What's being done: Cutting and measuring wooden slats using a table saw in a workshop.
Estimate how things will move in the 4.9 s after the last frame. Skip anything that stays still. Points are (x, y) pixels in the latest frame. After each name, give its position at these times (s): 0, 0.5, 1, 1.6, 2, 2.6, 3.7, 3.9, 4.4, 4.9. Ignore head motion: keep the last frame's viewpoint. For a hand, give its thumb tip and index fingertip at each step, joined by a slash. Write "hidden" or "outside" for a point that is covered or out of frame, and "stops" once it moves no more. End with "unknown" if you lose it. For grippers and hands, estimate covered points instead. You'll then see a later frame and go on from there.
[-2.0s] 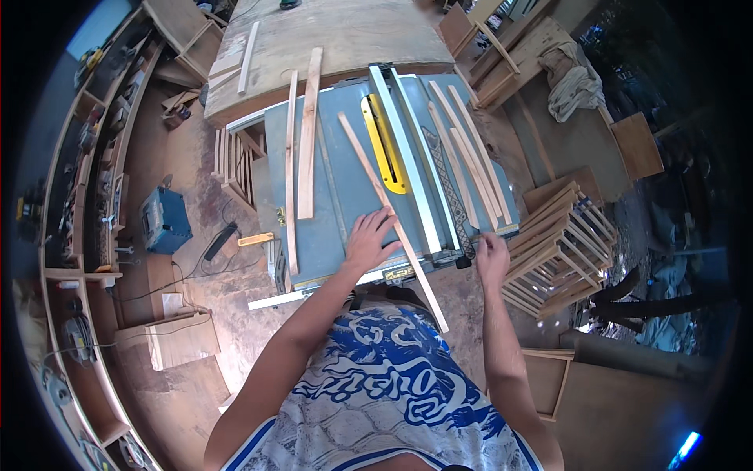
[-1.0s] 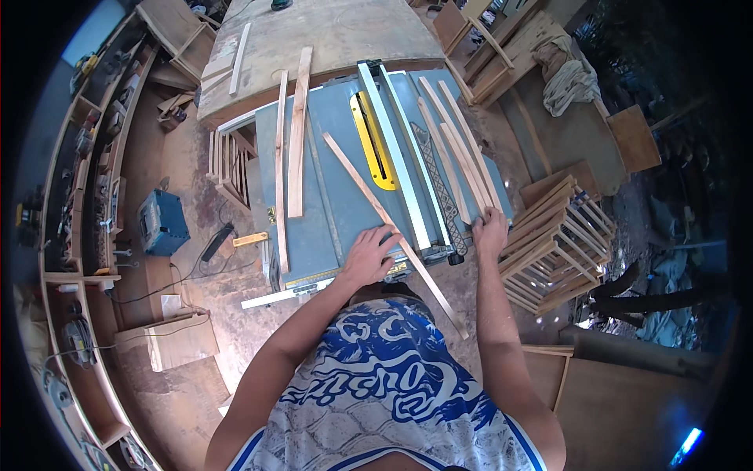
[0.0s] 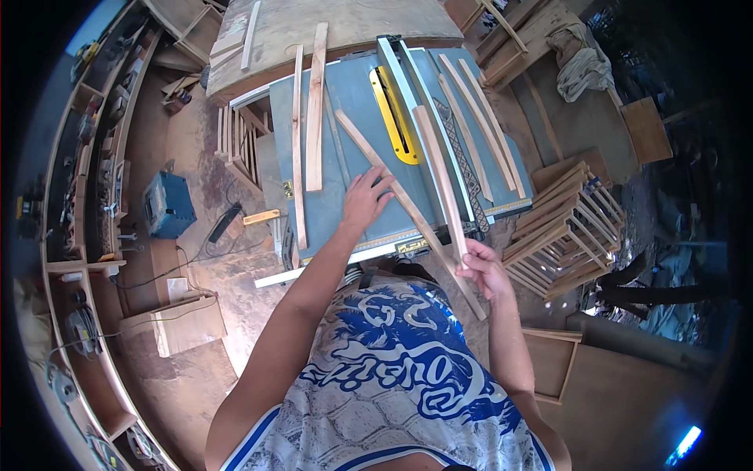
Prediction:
long thin wooden slat: (408, 205) (402, 194) (401, 190) (400, 194) (396, 190) (391, 213) (459, 134) (463, 130) stops
short wooden slat: (442, 183) (383, 149) (372, 150) (371, 149) (373, 142) (479, 157) (469, 137) stops
pair of long wooden slats, one wide and one thin: (308, 121) (308, 121) (308, 121) (308, 121) (308, 121) (308, 121) (314, 104) (308, 122) (260, 276) (383, 442)
left hand: (391, 195)/(393, 177) (389, 197)/(384, 176) (387, 197)/(374, 167) (386, 196)/(369, 163) (383, 195)/(374, 166) (397, 210)/(400, 193) (322, 158)/(297, 153) (318, 167)/(314, 170) (314, 344)/(304, 328) (381, 440)/(384, 431)
right hand: (463, 254)/(456, 240) (410, 200)/(412, 189) (405, 200)/(407, 187) (397, 198)/(403, 188) (410, 193)/(417, 184) (503, 203)/(511, 197) (490, 174)/(491, 160) (490, 167)/(489, 155) (407, 137)/(397, 126) (331, 379)/(323, 378)

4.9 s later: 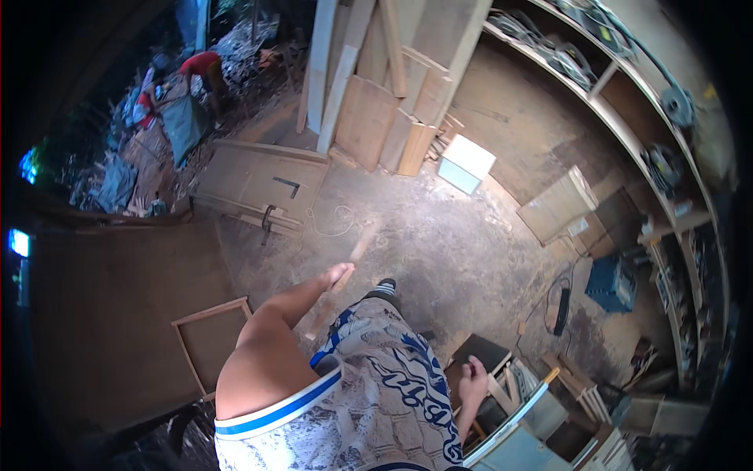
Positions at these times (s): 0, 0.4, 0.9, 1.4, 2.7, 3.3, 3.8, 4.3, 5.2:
pair of long wooden slats, one wide and one thin: (351, 261) (335, 209) (392, 105) (390, 17) hidden hidden hidden hidden hidden
left hand: (356, 266)/(357, 274) (330, 190)/(336, 206) (380, 97)/(391, 107) (376, 22)/(392, 29) (350, 184)/(360, 191) (412, 272)/(415, 272) outside outside outside
right hand: (468, 366)/(472, 357) (354, 214)/(355, 195) (402, 86)/(398, 80) outside (272, 155)/(273, 153) (310, 303)/(305, 311) outside outside outside

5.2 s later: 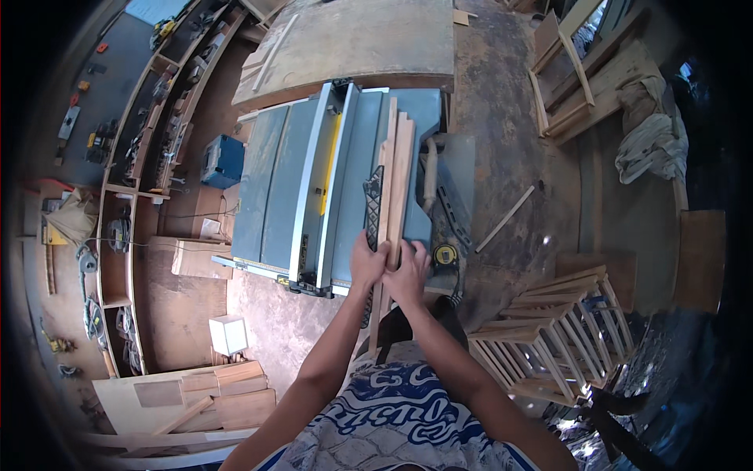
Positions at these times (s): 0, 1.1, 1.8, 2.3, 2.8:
long thin wooden slat: (385, 218) (467, 187) (451, 193) hidden hidden
bundle of thin wooden slats: (398, 188) (470, 169) (460, 163) (454, 158) (416, 161)
black plastic push stick: (373, 224) (459, 189) (438, 182) (438, 172) hidden
left hand: (387, 242)/(364, 230) (473, 195)/(456, 185) (444, 194)/(436, 186) (456, 199)/(448, 189) (306, 291)/(307, 291)
right hand: (378, 267)/(405, 240) (471, 198)/(478, 184) (452, 204)/(462, 197) (451, 210)/(459, 200) (424, 230)/(423, 219)

